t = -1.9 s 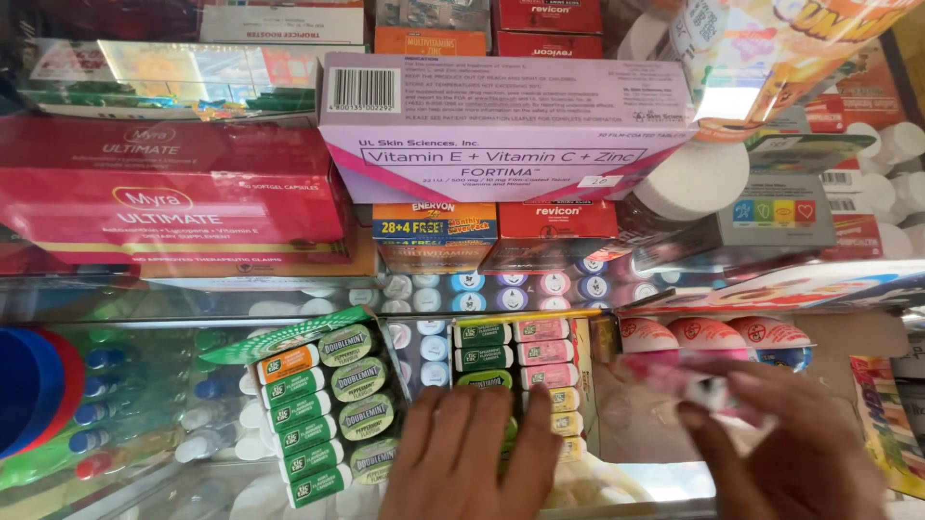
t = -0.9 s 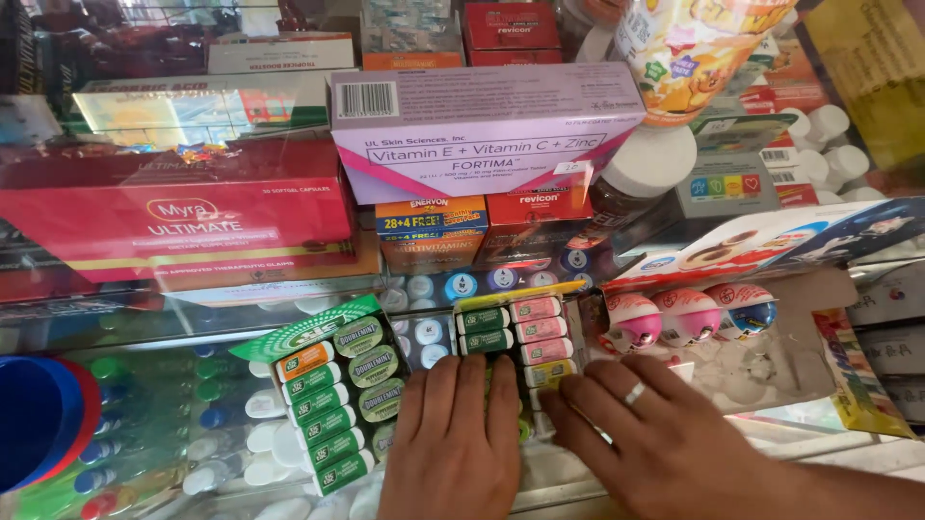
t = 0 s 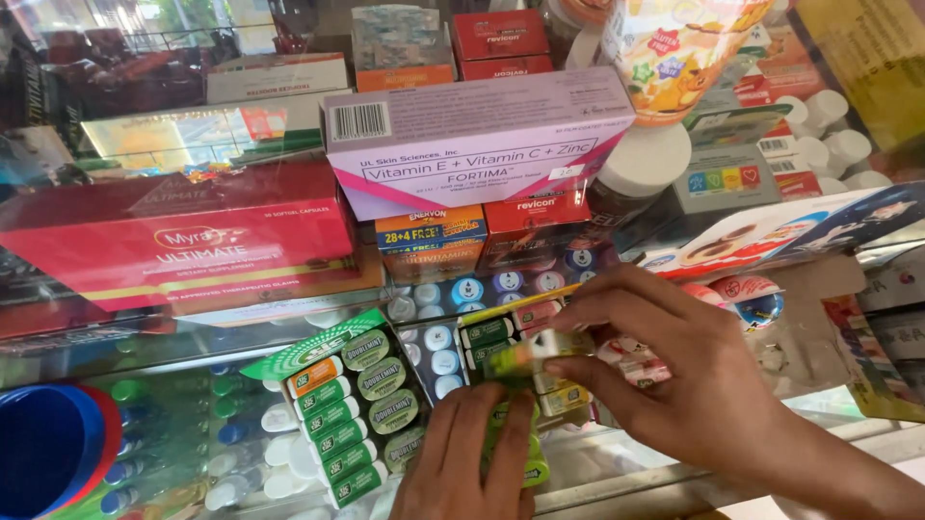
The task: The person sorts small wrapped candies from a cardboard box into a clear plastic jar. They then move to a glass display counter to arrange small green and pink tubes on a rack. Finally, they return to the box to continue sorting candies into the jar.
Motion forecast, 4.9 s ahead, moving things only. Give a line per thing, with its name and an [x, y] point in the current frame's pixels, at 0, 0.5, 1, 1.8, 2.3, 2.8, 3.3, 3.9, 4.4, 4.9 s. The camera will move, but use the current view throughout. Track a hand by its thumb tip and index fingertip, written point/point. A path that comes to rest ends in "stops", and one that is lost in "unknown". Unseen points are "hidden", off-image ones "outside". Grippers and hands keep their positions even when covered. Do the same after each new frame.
yellow Tic Tac box: [538, 354] [500, 368] [499, 364] [489, 368] [489, 368] [488, 367] [497, 368] [488, 357] [489, 357] [489, 350]
lime green Doublemint container: hidden [507, 403] [506, 395] [506, 395] [506, 395] [514, 411] [523, 429] [520, 413] [513, 390] [509, 383]
lime green Doublemint container: hidden hidden [512, 427] [512, 427] [512, 427] [514, 446] [517, 467] [513, 452] [512, 425] [510, 413]
left hand: [511, 476]/[519, 398] [503, 452]/[511, 414] [525, 497]/[483, 440] [398, 471]/[369, 440] [463, 494]/[429, 491] [509, 459]/[505, 407] [534, 441]/[547, 409] [526, 450]/[543, 413] [518, 436]/[538, 389] [519, 439]/[530, 395]
right hand: [560, 367]/[561, 323] [513, 386]/[506, 362] [521, 390]/[497, 348] [530, 493]/[481, 462] [531, 433]/[527, 402] [513, 385]/[489, 346] [531, 390]/[492, 348] [511, 368]/[521, 353] [563, 382]/[521, 345] [695, 388]/[689, 347]

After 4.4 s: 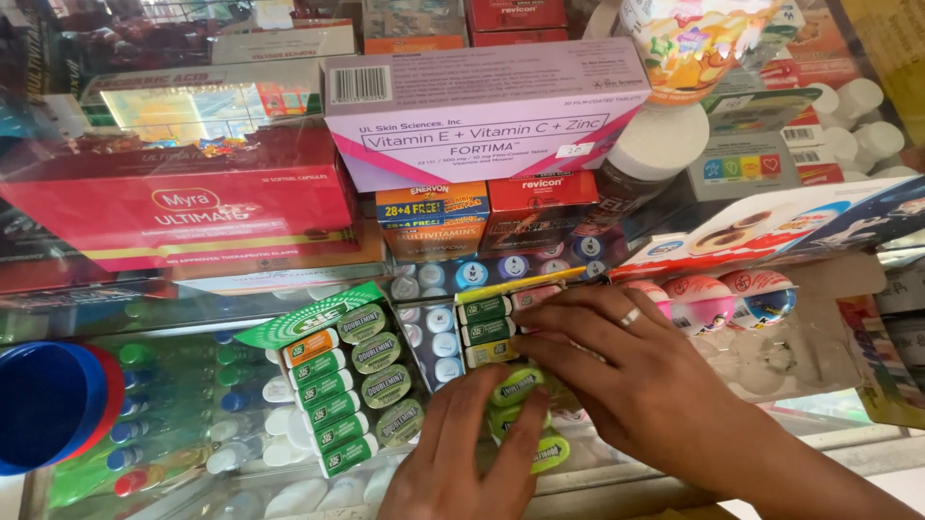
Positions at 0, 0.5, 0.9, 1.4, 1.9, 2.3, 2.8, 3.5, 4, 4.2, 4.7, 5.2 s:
pink Tic Tac box: [665, 378] [665, 378] [670, 380] [612, 406] [576, 426] [552, 411] [561, 407] stops
lime green Doublemint container: [545, 455] [545, 455] [545, 455] [541, 426] [536, 489] [536, 489] [534, 512] [580, 517] [552, 378] [544, 365] [628, 361] [558, 360]
lime green Doublemint container: [515, 387] [512, 377] [503, 370] [504, 366] [510, 364] [504, 364] [500, 369] [485, 380] [489, 381] stops
lime green Doublemint container: [512, 422] [512, 408] [512, 404] [512, 398] [513, 393] [493, 392] hidden hidden hidden hidden hidden [504, 417]
left hand: [515, 437]/[539, 391] [517, 440]/[531, 396] [500, 430]/[516, 388] [525, 438]/[511, 385] [498, 419]/[523, 366] [481, 410]/[509, 355] [498, 423]/[499, 368] [494, 453]/[498, 399] [526, 454]/[481, 366] [552, 462]/[489, 336] [538, 478]/[495, 398] [419, 460]/[331, 376]
right hand: [566, 385]/[523, 344] [706, 399]/[703, 355] [684, 397]/[690, 353] [606, 414]/[621, 375] [585, 414]/[594, 393] [569, 409]/[572, 390] [579, 506]/[569, 456] outside/[608, 506] [614, 369]/[605, 345] [584, 356]/[588, 320] [667, 352]/[649, 298] [613, 376]/[597, 331]

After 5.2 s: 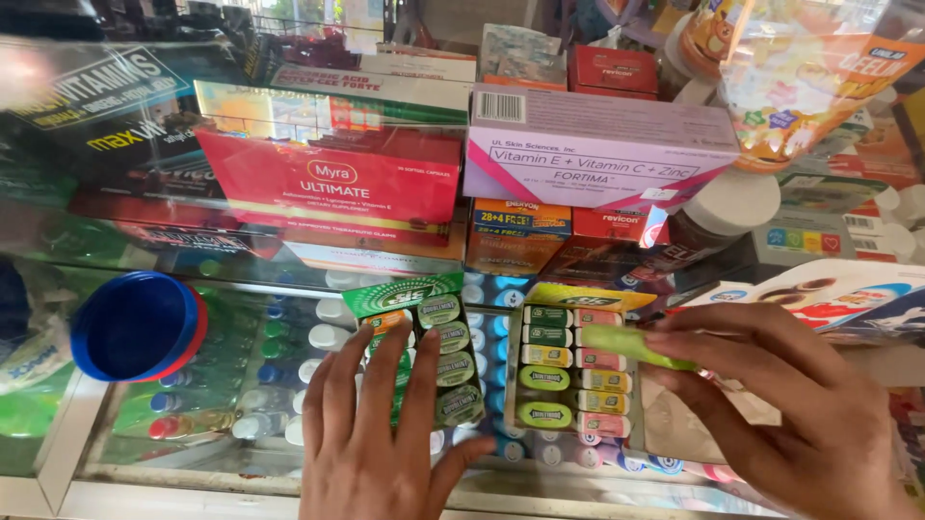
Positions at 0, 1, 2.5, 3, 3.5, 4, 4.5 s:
lime green Doublemint container: [636, 345] [390, 294] [656, 352] [588, 347] [557, 351] [634, 330] [675, 330]
lime green Doublemint container: [545, 378] hidden hidden hidden hidden [561, 360] [549, 358]
green Tic Tac display tray: [419, 358] [400, 365] [445, 322] stops
left hand: [485, 430]/[424, 341] [449, 442]/[401, 335] [563, 402]/[559, 361] [551, 414]/[544, 385] [545, 415]/[539, 392] [550, 408]/[537, 380] [553, 396]/[556, 350]
right hand: [675, 375]/[667, 329] [405, 312]/[383, 282] [676, 378]/[685, 327] [598, 368]/[610, 314] [568, 379]/[569, 346] [629, 368]/[662, 329] [689, 355]/[730, 315]

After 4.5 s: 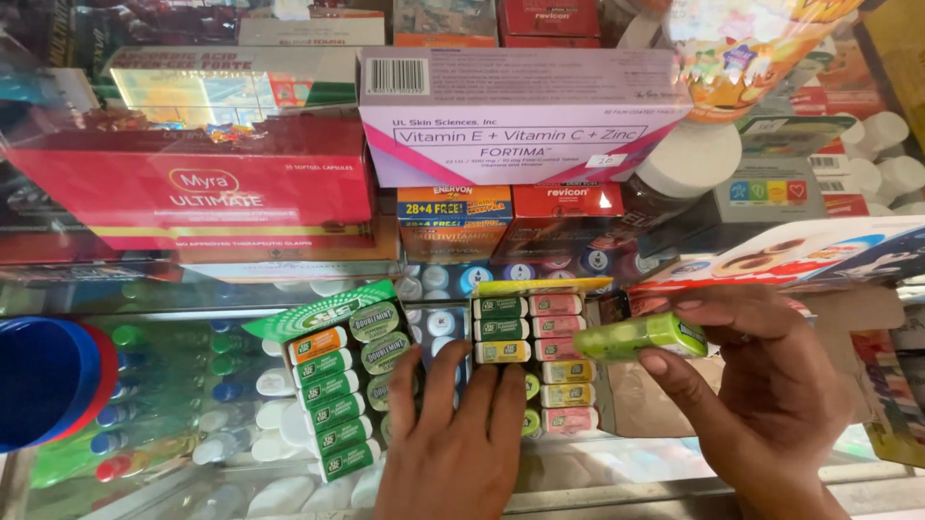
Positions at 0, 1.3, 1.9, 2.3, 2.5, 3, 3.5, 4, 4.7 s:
lime green Doublemint container: [639, 338] [651, 346] [617, 383] [610, 383] [608, 382] [600, 382] [590, 378] stops
lime green Doublemint container: [529, 386] [529, 386] [529, 386] [529, 386] [529, 386] [486, 401] [480, 399] [489, 394] [489, 394]
left hand: [507, 416]/[506, 362] [502, 382]/[495, 314] [476, 365]/[473, 318] [465, 368]/[477, 339] [453, 369]/[471, 338] [468, 383]/[487, 318] [458, 389]/[482, 389] [450, 381]/[465, 376] [470, 353]/[482, 319]
right hand: [657, 359]/[702, 311] [662, 367]/[701, 319] [624, 395]/[671, 352] [613, 396]/[656, 353] [608, 399]/[650, 349] [599, 394]/[641, 351] [585, 388]/[625, 349] stops

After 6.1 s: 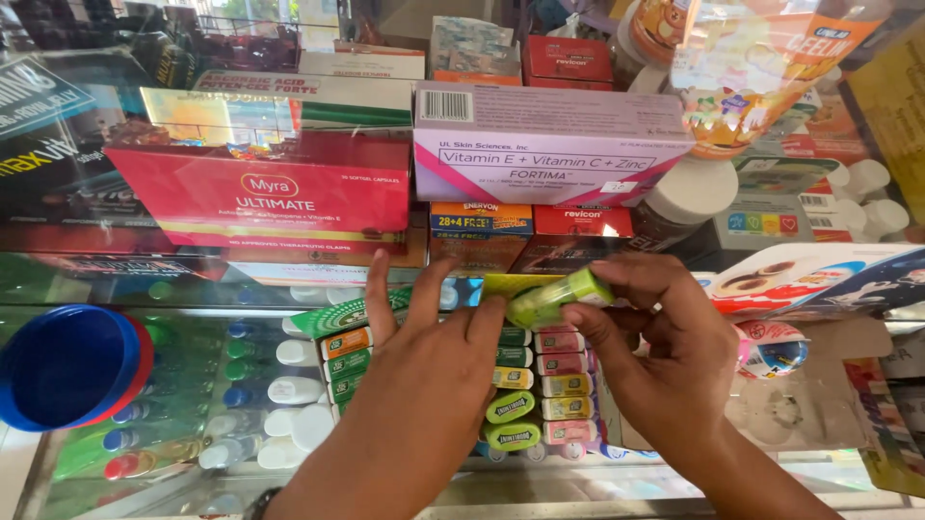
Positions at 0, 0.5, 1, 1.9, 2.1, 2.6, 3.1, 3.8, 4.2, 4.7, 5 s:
lime green Doublemint container: [559, 298] [525, 291] [725, 418] [548, 379] [452, 335] [358, 303] [337, 310] [425, 305] hidden hidden hidden
green Tic Tac display tray: [367, 376] [367, 376] [367, 376] [373, 393] [366, 383] [370, 380] [372, 385] [373, 373] [373, 384] [405, 372] [403, 366]
left hand: [475, 378]/[496, 305] [483, 386]/[487, 354] [483, 362]/[499, 322] [453, 460]/[384, 357] [440, 451]/[381, 324] [429, 461]/[382, 350] [426, 475]/[391, 362] [430, 449]/[376, 352] [425, 452]/[341, 343] [418, 441]/[393, 313] [437, 440]/[392, 317]
right hand: [580, 311]/[605, 269] [540, 307]/[560, 275] [729, 436]/[745, 386] [579, 405]/[593, 352] [478, 361]/[484, 309] [377, 311]/[363, 272] [358, 324]/[330, 283] [418, 319]/[411, 269] [436, 356]/[452, 329] [472, 385]/[475, 341] [478, 390]/[481, 329]

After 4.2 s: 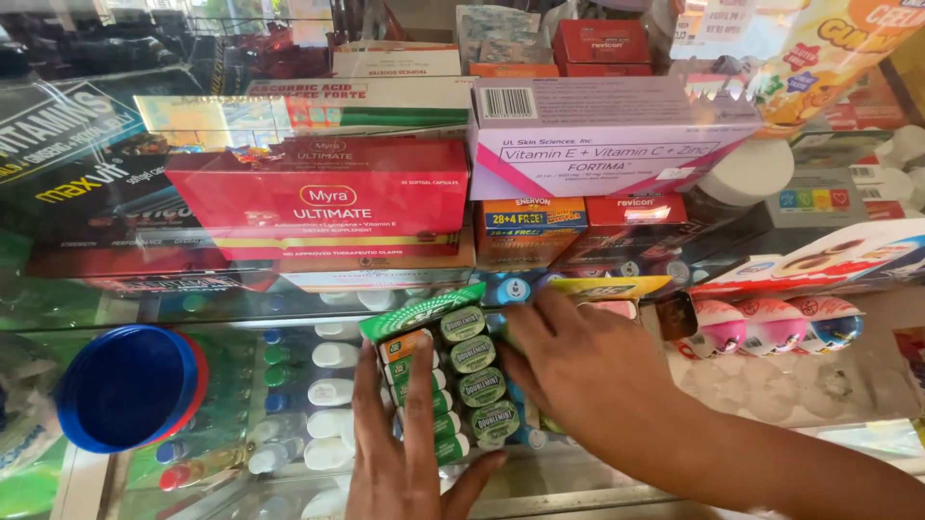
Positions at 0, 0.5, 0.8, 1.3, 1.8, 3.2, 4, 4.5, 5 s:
lime green Doublemint container: hidden hidden hidden [642, 305] [569, 378] [502, 284] [613, 378] [515, 447] [493, 455]
green Tic Tac display tray: [445, 381] [477, 368] [472, 362] [480, 354] [480, 354] [481, 355] [479, 350] [469, 354] [471, 355]
left hand: [496, 448]/[413, 341] [487, 437]/[464, 309] [506, 435]/[461, 313] [517, 434]/[518, 397] [504, 454]/[507, 432] [588, 461]/[517, 350] [515, 425]/[483, 325] [471, 432]/[463, 354] [461, 459]/[465, 352]
right hand: [508, 350]/[525, 322] [542, 379]/[541, 334] [548, 383]/[547, 322] [698, 338]/[681, 276] [601, 414]/[573, 357] [523, 301]/[513, 275] [654, 407]/[646, 332] [575, 491]/[543, 457] [568, 503]/[530, 476]

